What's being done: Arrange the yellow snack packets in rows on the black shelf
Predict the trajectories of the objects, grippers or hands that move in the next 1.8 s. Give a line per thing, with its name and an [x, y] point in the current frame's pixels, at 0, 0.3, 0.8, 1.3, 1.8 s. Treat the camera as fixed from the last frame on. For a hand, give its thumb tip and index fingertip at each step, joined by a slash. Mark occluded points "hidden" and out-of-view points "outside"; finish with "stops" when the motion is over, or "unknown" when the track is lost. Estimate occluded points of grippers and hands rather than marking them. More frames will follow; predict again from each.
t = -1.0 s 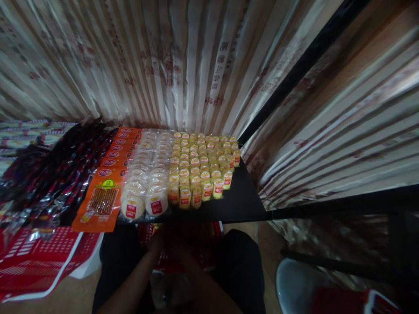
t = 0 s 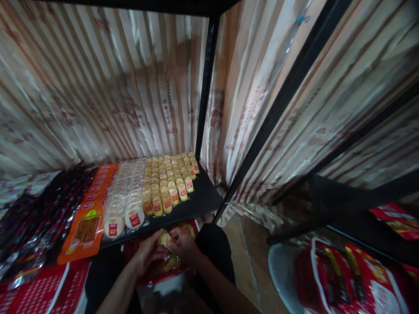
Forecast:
yellow snack packet with red label: [167, 241] [178, 222] [198, 200] [193, 188] [192, 188]
left hand: [165, 230]/[168, 238] [185, 222]/[180, 227] [197, 202]/[194, 199] [193, 200]/[194, 194] [192, 200]/[194, 194]
right hand: [170, 243]/[169, 238] [183, 230]/[181, 225] [199, 207]/[199, 199] [194, 192]/[196, 185] [195, 193]/[194, 190]

